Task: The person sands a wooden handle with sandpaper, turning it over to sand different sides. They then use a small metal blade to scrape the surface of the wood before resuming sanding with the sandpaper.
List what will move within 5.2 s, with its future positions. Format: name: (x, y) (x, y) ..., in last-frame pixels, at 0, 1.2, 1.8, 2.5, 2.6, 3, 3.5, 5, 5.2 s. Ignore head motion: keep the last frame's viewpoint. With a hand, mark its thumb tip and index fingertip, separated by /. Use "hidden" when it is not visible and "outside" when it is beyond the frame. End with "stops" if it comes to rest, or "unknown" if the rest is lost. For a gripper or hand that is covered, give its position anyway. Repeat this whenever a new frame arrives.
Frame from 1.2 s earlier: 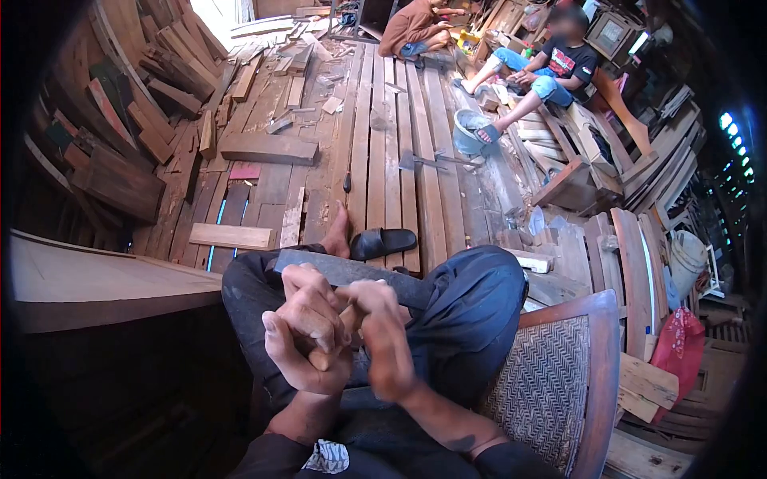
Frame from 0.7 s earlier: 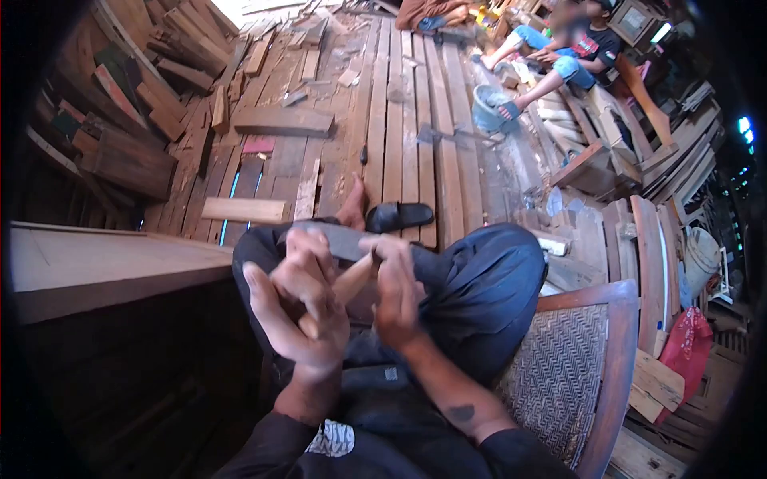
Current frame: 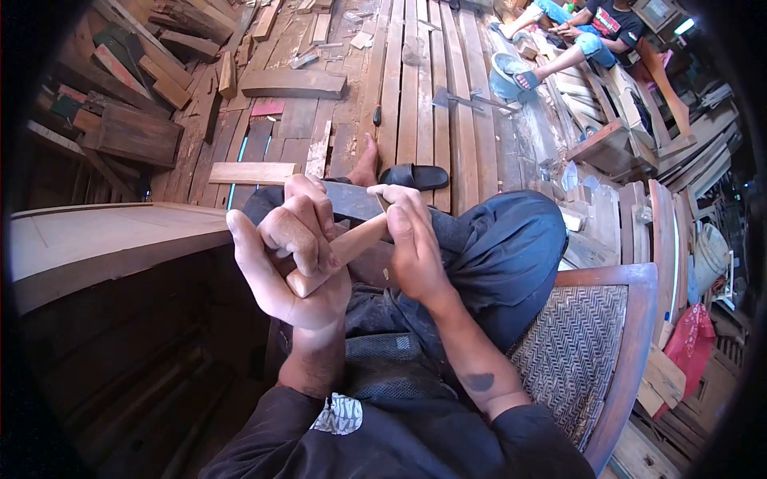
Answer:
light wooden handle: (344, 249) (360, 254) (354, 247) (352, 255) (350, 251) (363, 251) (347, 256) (355, 260) (361, 259)
small folded sandpaper: (383, 204) (361, 239) (356, 239) (349, 232) (380, 209) (383, 213) (382, 211) (373, 220) (351, 271)
left hand: (223, 223)/(304, 276) (223, 237)/(316, 296) (228, 220)/(308, 286) (220, 234)/(320, 293) (210, 247)/(320, 298) (192, 279)/(304, 283) (162, 335)/(234, 315) (197, 306)/(269, 294) (203, 312)/(275, 295)
right hand: (390, 214)/(370, 199) (381, 267)/(355, 218) (373, 250)/(344, 219) (375, 237)/(353, 209) (389, 219)/(369, 198) (399, 219)/(378, 202) (390, 218)/(379, 199) (375, 243)/(358, 204) (364, 287)/(331, 231)

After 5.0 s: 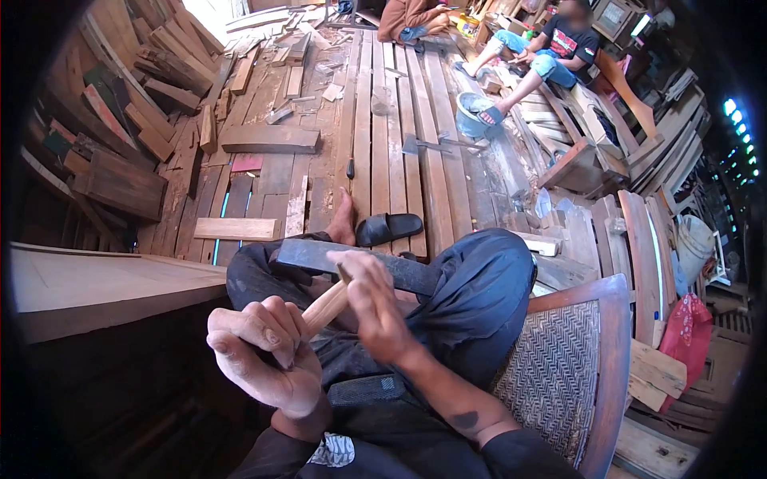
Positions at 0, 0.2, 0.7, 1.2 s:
small folded sandpaper: (344, 274) (325, 319) (349, 274) (327, 323)
right hand: (346, 294)/(330, 260) (336, 331)/(306, 287) (352, 292)/(334, 265) (351, 323)/(317, 298)

